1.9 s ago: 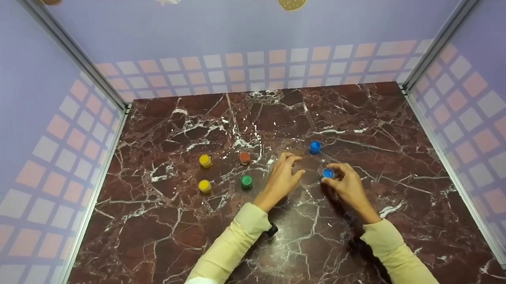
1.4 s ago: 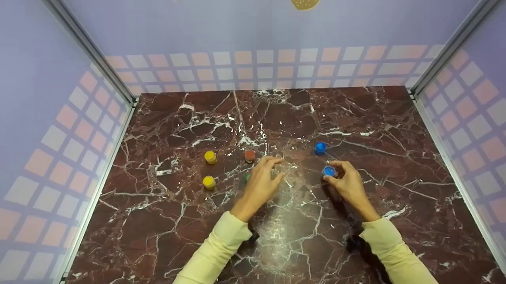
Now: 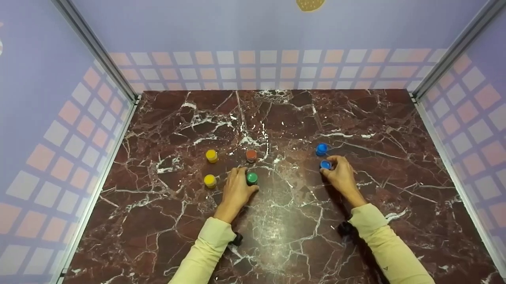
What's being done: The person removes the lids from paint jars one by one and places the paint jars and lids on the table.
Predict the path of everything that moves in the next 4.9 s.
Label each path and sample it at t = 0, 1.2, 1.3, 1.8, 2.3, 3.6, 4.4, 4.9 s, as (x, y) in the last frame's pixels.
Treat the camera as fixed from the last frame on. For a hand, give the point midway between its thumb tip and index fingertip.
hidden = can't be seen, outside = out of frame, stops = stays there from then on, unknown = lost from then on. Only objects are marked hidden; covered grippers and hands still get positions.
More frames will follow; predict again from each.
green paint jar: (252, 181) (252, 181) (252, 181) (254, 183) (260, 187) (286, 198) (297, 205) hidden
green jar lid: (252, 177) (253, 177) (252, 177) (255, 179) (261, 184) (286, 195) (300, 203) (303, 201)
left hand: (250, 174) (253, 176) (253, 176) (255, 179) (261, 183) (286, 196) (297, 201) (297, 200)
right hand: (322, 162) (319, 159) (319, 159) (318, 159) (319, 159) (315, 176) (300, 194) (299, 196)

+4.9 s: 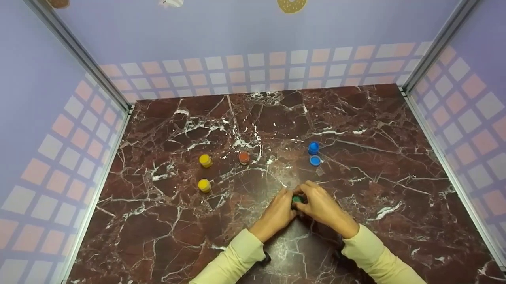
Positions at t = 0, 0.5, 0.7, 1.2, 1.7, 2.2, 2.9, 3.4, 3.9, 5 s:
right hand: (292, 195) (291, 195) (293, 195) (291, 197) (292, 202) (291, 202) (295, 189) (293, 195) (291, 198) (297, 184)

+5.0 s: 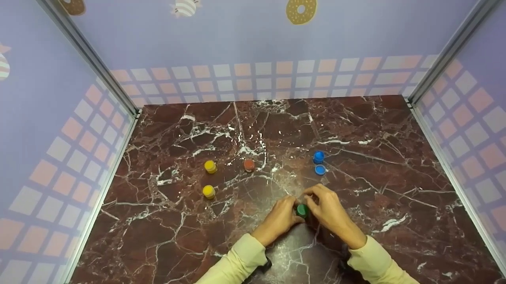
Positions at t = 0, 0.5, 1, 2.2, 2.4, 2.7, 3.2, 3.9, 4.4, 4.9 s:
right hand: (302, 192) (298, 200) (297, 204) (297, 210) (298, 212) (297, 213) (299, 200) (296, 203) (295, 205) (296, 212)

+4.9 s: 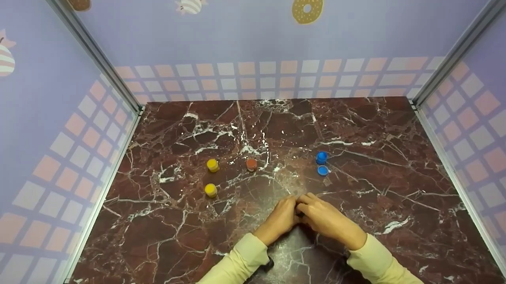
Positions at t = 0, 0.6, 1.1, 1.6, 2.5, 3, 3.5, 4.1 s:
right hand: (298, 212) (298, 207) (305, 195) (299, 204) (297, 209) (298, 213) (306, 192) (300, 204)

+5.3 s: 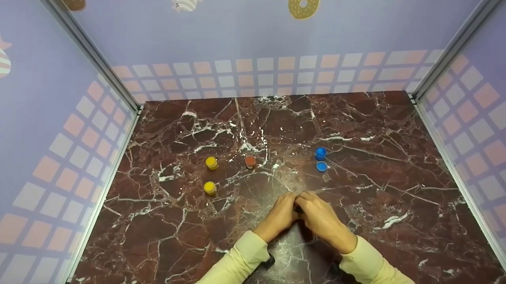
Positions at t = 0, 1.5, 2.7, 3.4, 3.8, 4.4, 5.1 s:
green paint jar: hidden (308, 201) (323, 187) (328, 181) stops
green jar lid: hidden (327, 200) (336, 202) (338, 198) (339, 197) (331, 198) (328, 197)
left hand: (298, 206) (306, 200) (319, 186) (325, 179) (323, 178) (313, 181) (287, 176)
right hand: (298, 207) (321, 196) (330, 198) (332, 194) (333, 192) (326, 194) (322, 192)

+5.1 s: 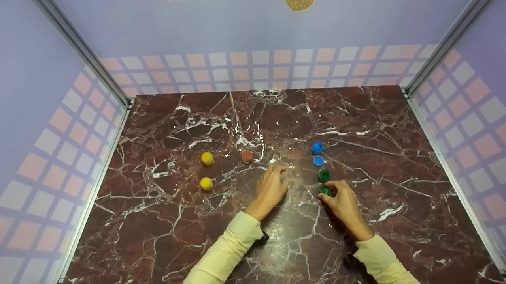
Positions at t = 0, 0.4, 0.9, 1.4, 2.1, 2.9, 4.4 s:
reddish-brown paint jar: (247, 157) (247, 157) (247, 157) (247, 157) (247, 157) (247, 161) (270, 191)
left hand: (284, 171) (263, 166) (242, 156) (245, 152) (247, 154) (247, 160) (271, 191)
right hand: (319, 187) (320, 186) (320, 187) (320, 187) (320, 187) (324, 184) (299, 183)

